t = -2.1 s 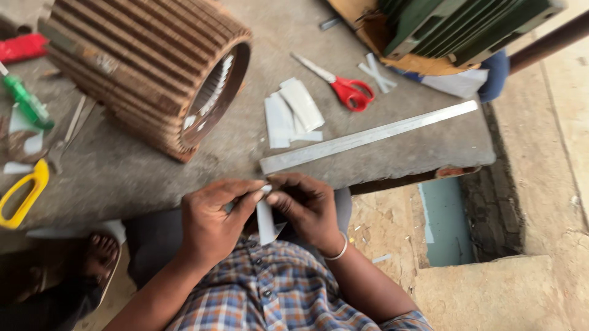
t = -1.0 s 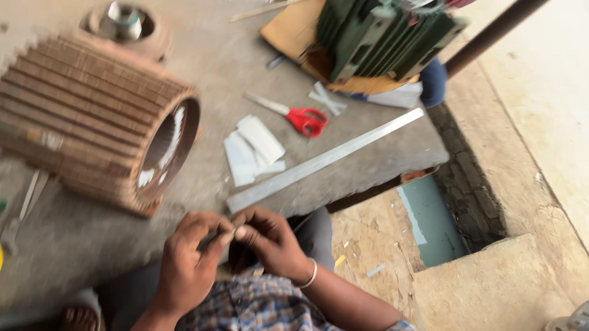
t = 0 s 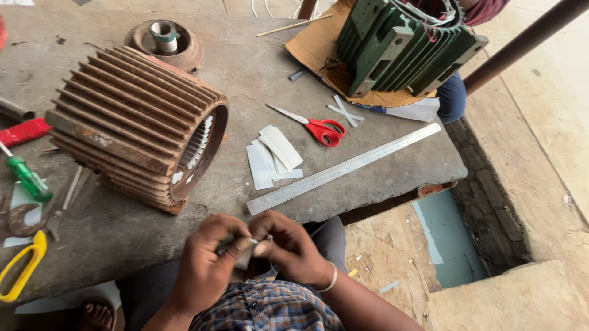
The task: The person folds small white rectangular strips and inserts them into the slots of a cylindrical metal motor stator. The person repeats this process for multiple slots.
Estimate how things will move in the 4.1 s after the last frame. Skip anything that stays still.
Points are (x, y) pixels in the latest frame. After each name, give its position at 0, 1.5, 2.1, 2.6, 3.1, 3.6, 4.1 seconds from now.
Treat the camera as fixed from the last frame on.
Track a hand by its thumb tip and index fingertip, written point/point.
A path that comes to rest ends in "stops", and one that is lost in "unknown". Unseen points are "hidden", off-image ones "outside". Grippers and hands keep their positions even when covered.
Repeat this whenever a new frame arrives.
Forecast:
small white rectangular strip: (246, 256) (262, 255) (263, 259) (263, 260) (257, 259) (187, 215) (223, 222)
long steel ruler: (345, 168) (345, 168) (345, 168) (345, 168) (345, 168) (347, 170) (364, 160)
left hand: (246, 240)/(246, 240) (257, 235)/(256, 226) (257, 235)/(258, 227) (258, 253)/(259, 251) (254, 261)/(254, 261) (232, 225)/(232, 220) (257, 250)/(250, 222)
right hand: (256, 251)/(256, 246) (269, 235)/(267, 223) (269, 229)/(268, 225) (264, 248)/(265, 247) (258, 259)/(257, 257) (261, 213)/(253, 189) (281, 194)/(287, 186)

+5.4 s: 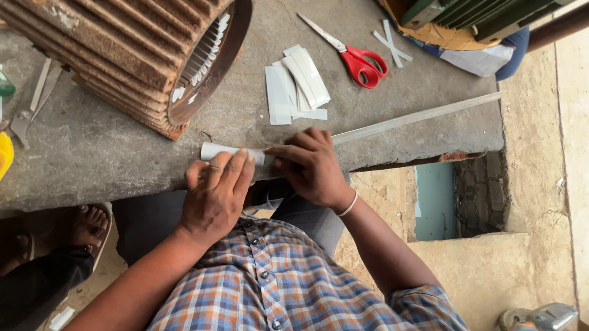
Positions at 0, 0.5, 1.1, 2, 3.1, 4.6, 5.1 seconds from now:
small white rectangular strip: (232, 154) (252, 152) (241, 160) (246, 165) (241, 180) hidden (216, 174)
long steel ruler: (387, 125) (408, 121) (392, 129) (389, 122) (379, 120) stops
left hand: (242, 181)/(247, 159) (241, 174)/(266, 160) (257, 184)/(268, 163) (253, 180)/(251, 169) (232, 178)/(230, 164) (220, 165)/(217, 155) (204, 175)/(203, 168)
right hand: (281, 164)/(270, 150) (301, 134)/(298, 124) (277, 152)/(270, 139) (279, 165)/(266, 146) (237, 203)/(233, 174) (241, 166)/(241, 155) (223, 180)/(223, 168)

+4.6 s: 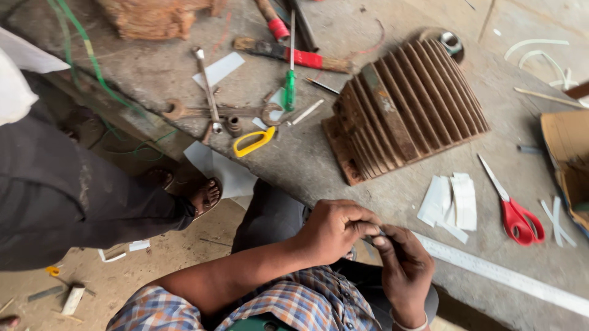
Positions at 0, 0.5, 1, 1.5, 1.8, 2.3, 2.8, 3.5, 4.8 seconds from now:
small white rectangular strip: hidden (370, 232) (350, 215) (372, 172) (373, 179) (378, 177) (383, 174) (380, 170) (373, 167)
rusty finned motor stator: (408, 109) (408, 109) (408, 109) (408, 109) (408, 109) (408, 109) (408, 109) (408, 109) (377, 109)
left hand: (375, 228)/(376, 220) (367, 228)/(368, 222) (342, 213)/(341, 206) (330, 173)/(329, 164) (329, 173)/(328, 166) (328, 175)/(327, 167) (327, 174)/(326, 166) (330, 175)/(327, 168) (329, 179)/(326, 171)
right hand: (377, 239)/(381, 230) (368, 240)/(374, 232) (349, 227)/(355, 212) (375, 170)/(375, 174) (376, 168)/(376, 177) (377, 169)/(380, 167) (372, 181)/(382, 179) (378, 174)/(381, 175) (376, 171)/(398, 169)

